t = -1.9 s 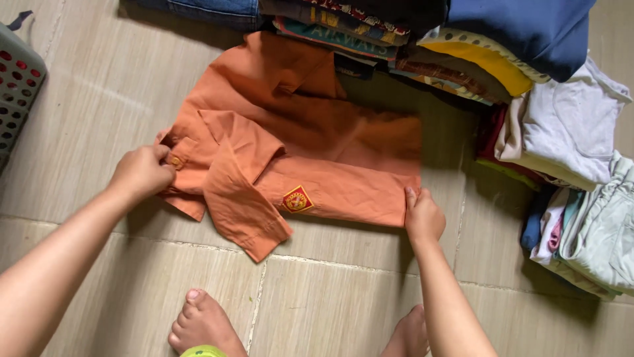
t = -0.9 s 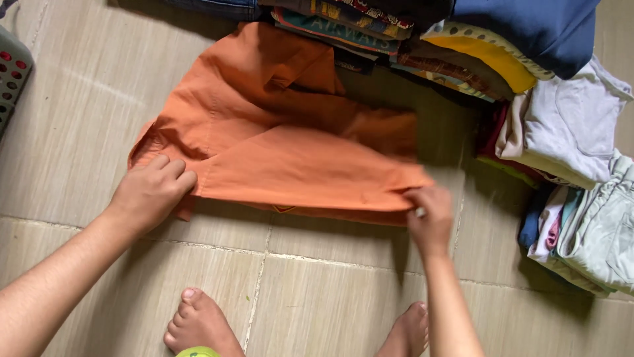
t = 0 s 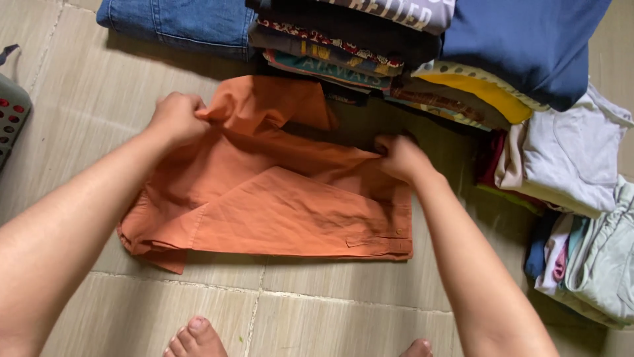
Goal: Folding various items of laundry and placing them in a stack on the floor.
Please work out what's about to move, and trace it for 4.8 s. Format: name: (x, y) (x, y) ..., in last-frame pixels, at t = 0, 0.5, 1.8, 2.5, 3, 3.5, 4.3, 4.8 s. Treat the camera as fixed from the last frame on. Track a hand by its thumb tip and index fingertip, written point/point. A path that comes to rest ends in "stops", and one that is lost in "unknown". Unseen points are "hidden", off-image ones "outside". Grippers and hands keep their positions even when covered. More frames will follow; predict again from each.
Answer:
orange scout shirt: (272, 183) (267, 208) (262, 209) (272, 208) (226, 206) (233, 196) (231, 193) (271, 172)
left hand: (211, 121)/(195, 109) (182, 180)/(183, 159) (183, 170)/(186, 166) (300, 215)/(298, 183) (170, 158)/(194, 165) (233, 167)/(218, 131) (223, 186)/(223, 183) (210, 142)/(251, 155)
right hand: (385, 161)/(377, 143) (393, 221)/(390, 216) (389, 207)/(382, 205) (389, 208)/(386, 189) (253, 195)/(251, 165) (261, 196)/(273, 166) (286, 204)/(297, 195) (255, 257)/(230, 236)

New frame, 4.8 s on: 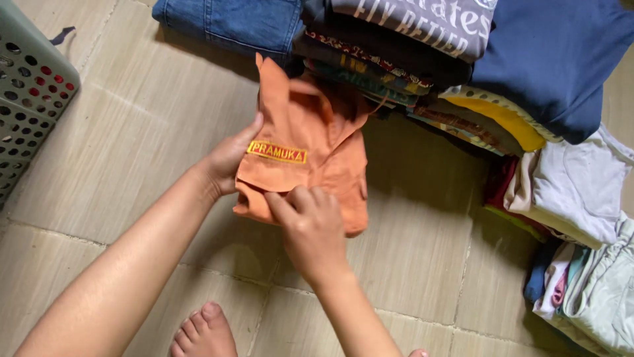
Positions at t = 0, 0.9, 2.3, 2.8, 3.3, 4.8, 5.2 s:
orange scout shirt: (307, 149) (290, 175) outside outside outside outside outside
left hand: (255, 116)/(287, 135) (234, 201)/(224, 188) outside outside outside outside outside
right hand: (285, 220)/(267, 196) (323, 217)/(334, 213) outside outside outside outside (92, 84)/(76, 110)

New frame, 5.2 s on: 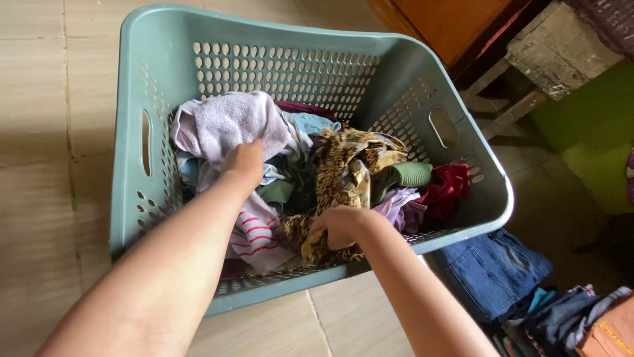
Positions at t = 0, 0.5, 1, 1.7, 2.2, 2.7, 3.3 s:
pale lavender towel with pink stripes: (230, 134) (254, 174) (353, 123) (370, 134) stops
leopard-print garment: (345, 183) (358, 211) (328, 179) (372, 180) stops
dark grey patterned garment: hidden hidden (284, 237) (284, 237) (361, 170) (368, 152) (307, 175)
light blue and white garment: (305, 129) (305, 129) (297, 145) (291, 158) (286, 147) (271, 169) (271, 169)
lilac garment: (398, 205) (398, 205) (354, 228) (390, 208) hidden hidden (370, 191)
left hand: (253, 155)/(256, 151) (261, 142)/(258, 142) (309, 121)/(311, 92) (261, 175)/(267, 166) (270, 152)/(273, 146) (338, 163)/(325, 103) (281, 109)/(270, 87)
right hand: (339, 239)/(309, 236) (344, 262)/(317, 261) (405, 125)/(405, 115) (275, 249)/(267, 192) (411, 127)/(420, 108) (407, 101)/(422, 94) (394, 167)/(420, 177)

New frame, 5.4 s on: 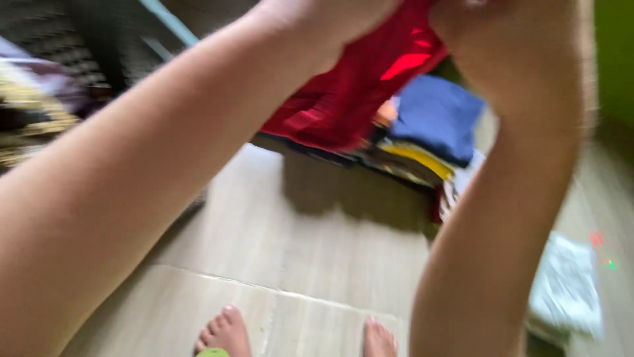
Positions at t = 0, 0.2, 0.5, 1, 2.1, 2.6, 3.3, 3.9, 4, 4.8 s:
red shorts: (352, 89) (355, 127) (306, 136) (339, 178) (349, 182) (341, 160) (335, 173) (345, 174) (336, 171) (343, 166)
right hand: (458, 26)/(456, 10) (422, 80)/(420, 82) (403, 171)/(393, 168) (326, 157)/(329, 157) (308, 174)/(311, 169) (328, 207)/(327, 199) (338, 169)/(335, 156) (378, 182)/(377, 170) (406, 183)/(400, 177) (327, 191)/(324, 177)

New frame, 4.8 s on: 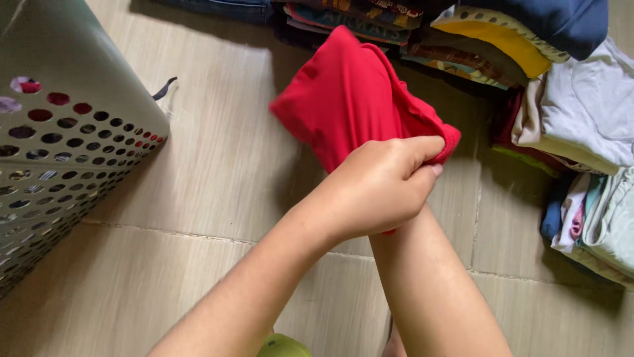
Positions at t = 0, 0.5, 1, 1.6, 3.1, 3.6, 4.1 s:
red shorts: (357, 104) (352, 119) (322, 83) (340, 66) (347, 82) (362, 68) (328, 89)
left hand: (442, 164)/(427, 166) (434, 177)/(458, 168) outside (274, 86)/(271, 46) unknown
right hand: (333, 142)/(327, 116) (350, 134)/(345, 111) (424, 110)/(434, 90) (504, 36)/outside (463, 74)/(446, 75) (425, 11)/(417, 2) (445, 54)/outside

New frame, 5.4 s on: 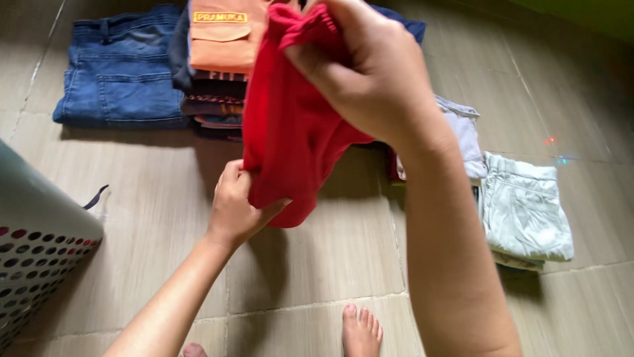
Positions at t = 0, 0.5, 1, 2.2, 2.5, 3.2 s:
red shorts: (292, 119) (321, 144) (287, 202) (260, 227) (230, 141) outside
left hand: (282, 194)/(263, 167) (193, 171)/(202, 161) (225, 179)/(227, 176) (229, 226)/(243, 220) (191, 138)/(143, 82) (243, 2)/outside
right hand: (301, 47)/(312, 16) (410, 70)/(401, 75) (353, 178)/(349, 178) (270, 199)/(263, 207) (262, 124)/(233, 116) (252, 21)/outside

